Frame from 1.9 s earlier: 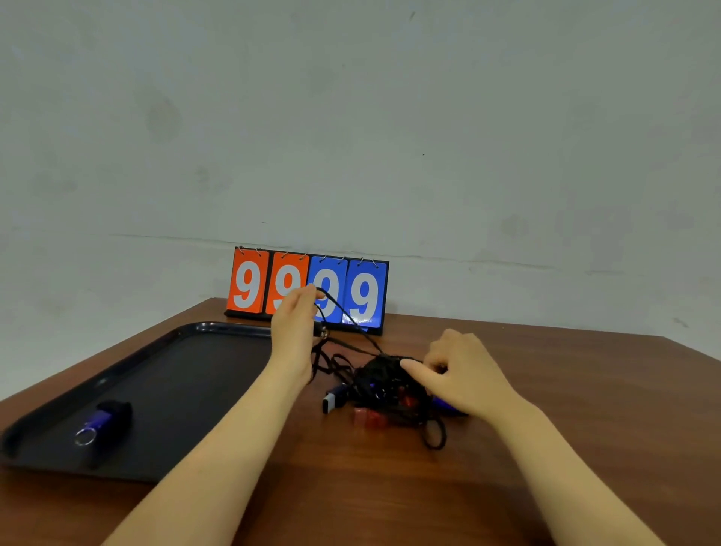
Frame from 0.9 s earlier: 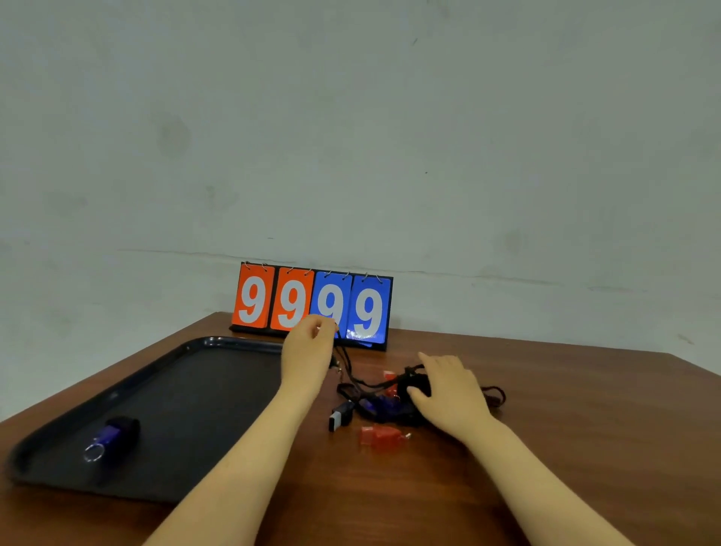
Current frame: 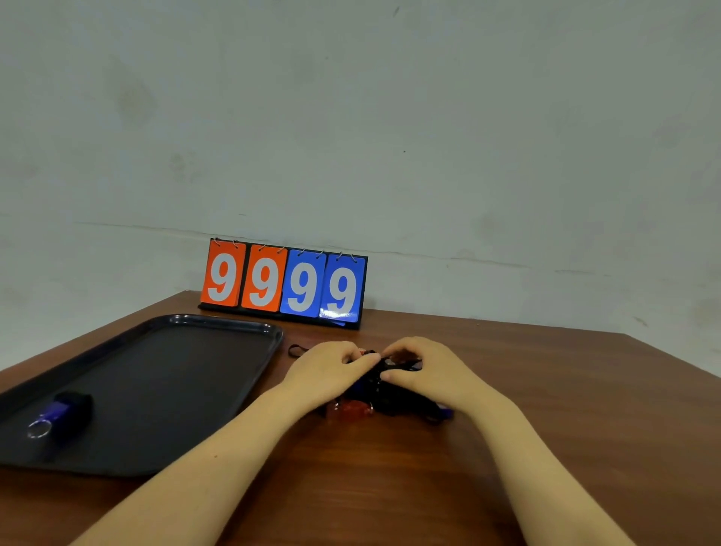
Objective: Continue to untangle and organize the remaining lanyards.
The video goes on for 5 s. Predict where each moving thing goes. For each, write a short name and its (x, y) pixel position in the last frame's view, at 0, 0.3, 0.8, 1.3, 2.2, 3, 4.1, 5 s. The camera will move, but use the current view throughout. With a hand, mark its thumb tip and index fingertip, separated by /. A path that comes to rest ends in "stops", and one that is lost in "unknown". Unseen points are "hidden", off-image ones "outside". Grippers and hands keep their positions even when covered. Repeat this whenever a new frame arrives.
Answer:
tangled bunch of black lanyards with red and blue whistles: (381, 392) (375, 389) (350, 380) (338, 361) (352, 370) (376, 388) (394, 392) (388, 402)
black whistle with gray tip and black lanyard: hidden hidden hidden (296, 328) (308, 334) (305, 331) (278, 318) (294, 327)
left hand: (380, 353)/(364, 371) (360, 340)/(360, 361) (338, 301)/(340, 310) (300, 276)/(306, 278) (311, 293)/(313, 304) (309, 290)/(313, 302) (289, 277)/(289, 288) (302, 285)/(303, 297)
right hand: (379, 372)/(379, 354) (385, 370)/(387, 370) (370, 355)/(362, 350) (382, 374)/(385, 386) (385, 335)/(370, 326) (450, 339)/(445, 306) (437, 339)/(462, 305) (395, 374)/(369, 342)

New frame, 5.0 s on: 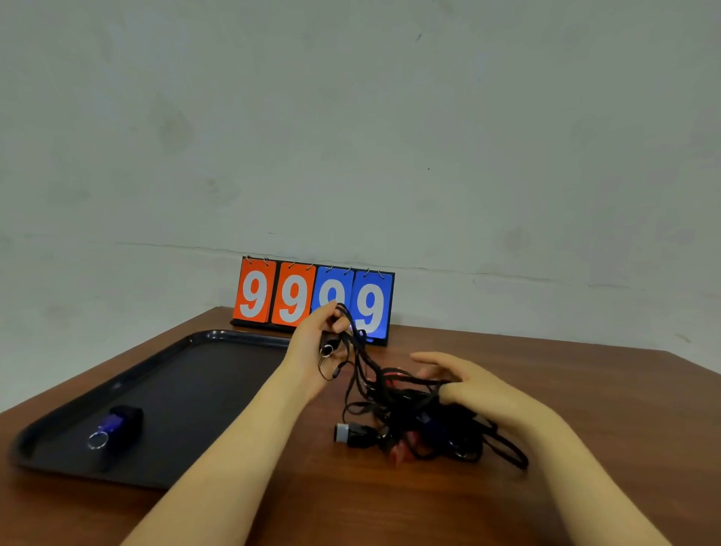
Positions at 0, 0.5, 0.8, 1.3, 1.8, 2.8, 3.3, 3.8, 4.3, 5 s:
tangled bunch of black lanyards with red and blue whistles: (426, 421) (411, 419) (406, 420) (424, 421) (431, 422) (428, 428) (431, 428) (442, 426) (447, 432) (447, 432)
black whistle with gray tip and black lanyard: (330, 344) (344, 351) (350, 356) (339, 348) (346, 359) (369, 393) (375, 402) (354, 368) (356, 373) (345, 348)
left hand: (337, 302)/(339, 315) (377, 305)/(375, 324) (383, 309)/(389, 325) (360, 306)/(369, 313) (362, 320)/(362, 336) (395, 343)/(388, 375) (405, 363)/(399, 379) (369, 328)/(373, 351) (380, 330)/(400, 345) (346, 321)/(361, 347)
right hand: (431, 392)/(403, 360) (408, 361)/(383, 358) (385, 355)/(378, 376) (427, 336)/(412, 337) (460, 327)/(438, 332) (441, 332)/(421, 336) (441, 328)/(421, 326) (471, 327)/(452, 325) (452, 336)/(455, 353) (487, 342)/(477, 317)

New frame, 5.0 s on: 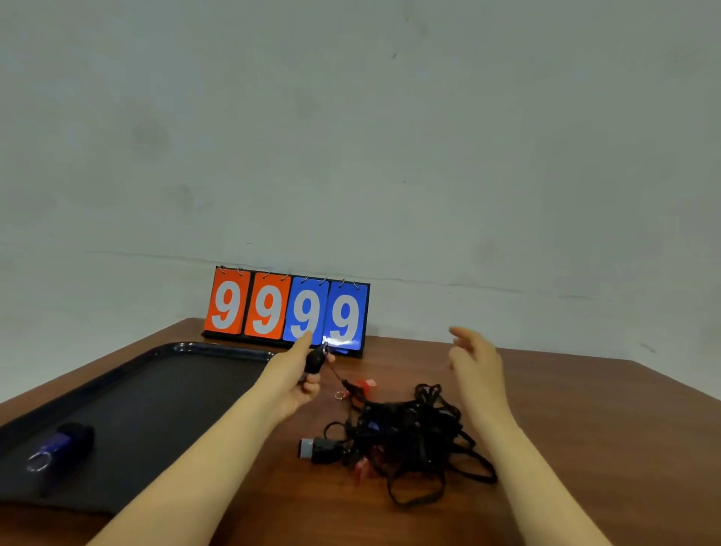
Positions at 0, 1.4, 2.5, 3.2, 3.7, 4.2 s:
black whistle with gray tip and black lanyard: (314, 360) (330, 349) (345, 348) (364, 343) (366, 374) (381, 355)
left hand: (315, 333)/(330, 359) (332, 344)/(343, 358) (340, 329)/(354, 329) (353, 332)/(358, 318) (363, 358)/(367, 343) (366, 348)/(374, 334)
right hand: (454, 353)/(446, 328) (433, 335)/(421, 320) (361, 383)/(369, 346) (353, 388)/(357, 402) (390, 356)/(385, 372) (378, 362)/(363, 369)

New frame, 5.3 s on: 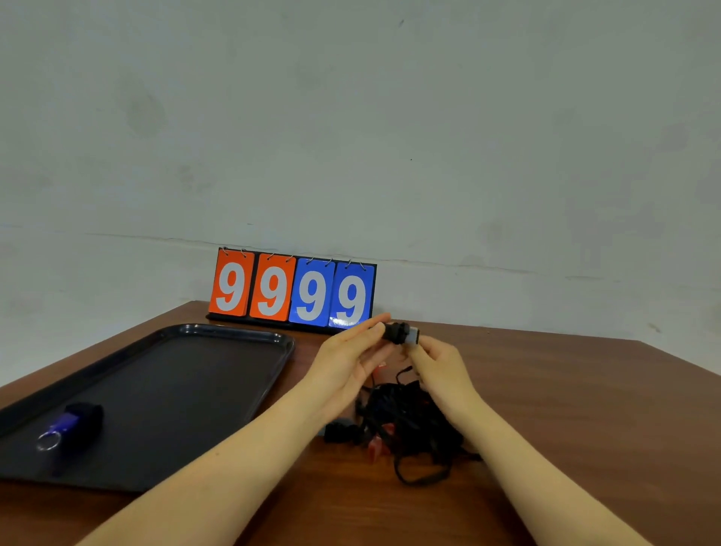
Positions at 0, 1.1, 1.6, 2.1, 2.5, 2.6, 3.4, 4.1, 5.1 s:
black whistle with gray tip and black lanyard: (399, 333) (388, 328) (374, 347) (407, 352) (390, 330) (385, 329) (386, 351) (392, 337) (382, 344)
left hand: (383, 328)/(391, 313) (372, 321)/(380, 309) (370, 335)/(373, 321) (395, 339)/(405, 328) (375, 325)/(385, 314) (369, 325)/(377, 313) (380, 328)/(393, 331) (396, 334)/(407, 320) (381, 326)/(389, 342)
right hand: (403, 338)/(397, 359) (396, 342)/(392, 369) (385, 345)/(379, 360) (417, 325)/(409, 350) (398, 346)/(399, 375) (387, 353)/(394, 384) (404, 335)/(394, 351) (407, 330)/(396, 341) (396, 343)/(395, 345)

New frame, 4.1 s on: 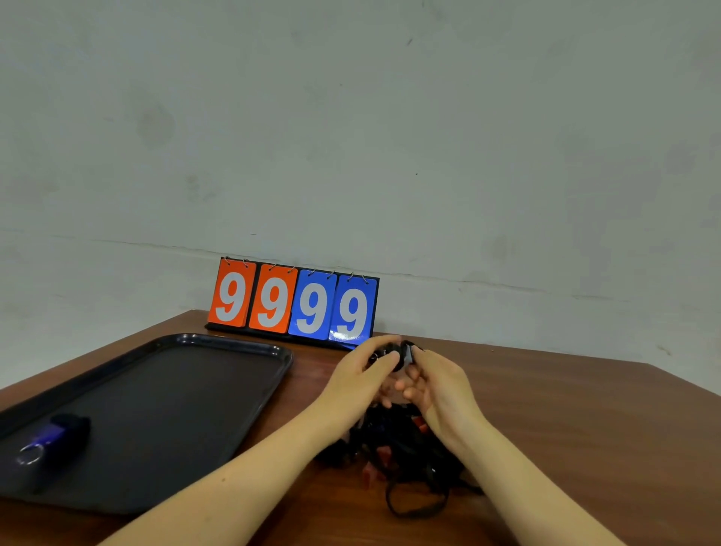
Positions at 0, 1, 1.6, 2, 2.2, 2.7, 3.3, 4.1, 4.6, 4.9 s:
black whistle with gray tip and black lanyard: (393, 355) (383, 362) (381, 362) (383, 365) (385, 366) (389, 363) (387, 368) (382, 352) (407, 357) (406, 348)
left hand: (398, 352)/(409, 337) (381, 342)/(389, 359) (377, 343)/(386, 362) (374, 340)/(381, 372) (378, 346)/(385, 370) (395, 348)/(392, 370) (395, 347)/(394, 378) (380, 334)/(396, 348) (382, 349)/(391, 364) (354, 344)/(368, 329)
right hand: (409, 348)/(397, 358) (397, 360)/(396, 363) (392, 357)/(384, 360) (394, 356)/(399, 370) (395, 358)/(397, 366) (395, 351)/(396, 362) (396, 356)/(383, 367) (393, 349)/(379, 359) (406, 355)/(394, 349) (407, 334)/(401, 339)

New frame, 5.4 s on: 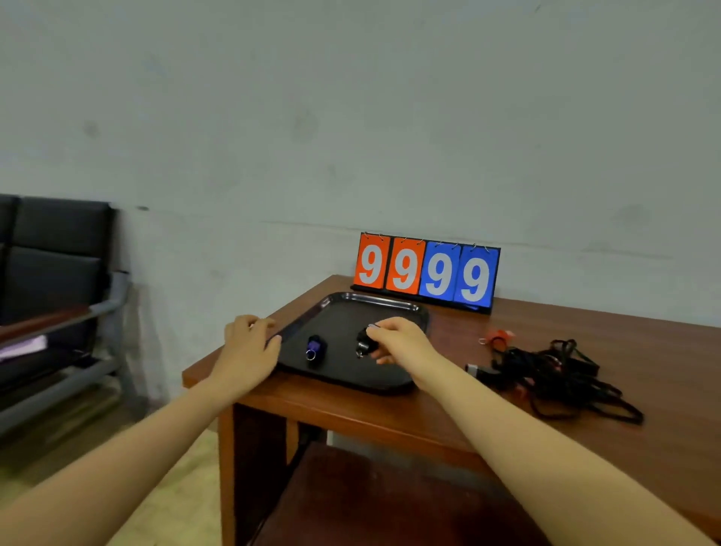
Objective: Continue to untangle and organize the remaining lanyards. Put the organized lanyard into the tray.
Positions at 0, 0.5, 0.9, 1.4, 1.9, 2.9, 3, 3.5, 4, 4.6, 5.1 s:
tangled bunch of black lanyards with red and blue whistles: (552, 377) (552, 377) (552, 377) (576, 373) (556, 356) (571, 353) (581, 351) (575, 364) stops
black whistle with gray tip and black lanyard: (366, 341) (347, 356) stops
black whistle with gray tip and black lanyard: (481, 375) (481, 375) (481, 375) (483, 375) (509, 290) (467, 267) (458, 265) (462, 284) (489, 294) (503, 303) (501, 317)
left hand: (277, 334)/(272, 323) (267, 332)/(273, 326) (313, 332)/(310, 317) (489, 368)/(482, 347) (502, 285)/(511, 293) (464, 255)/(465, 257) (457, 260)/(457, 259) (455, 273)/(458, 272) (492, 280)/(504, 289) (503, 288)/(510, 302) (507, 313)/(512, 326)
right hand: (368, 328)/(368, 328) (347, 337)/(351, 335) (403, 335)/(397, 323) (500, 376)/(494, 357) (537, 313)/(531, 314) (536, 298)/(535, 314) (577, 276)/(580, 282) (607, 282)/(592, 286) (588, 314)/(585, 319) (548, 301)/(550, 320) (582, 297)/(588, 307)

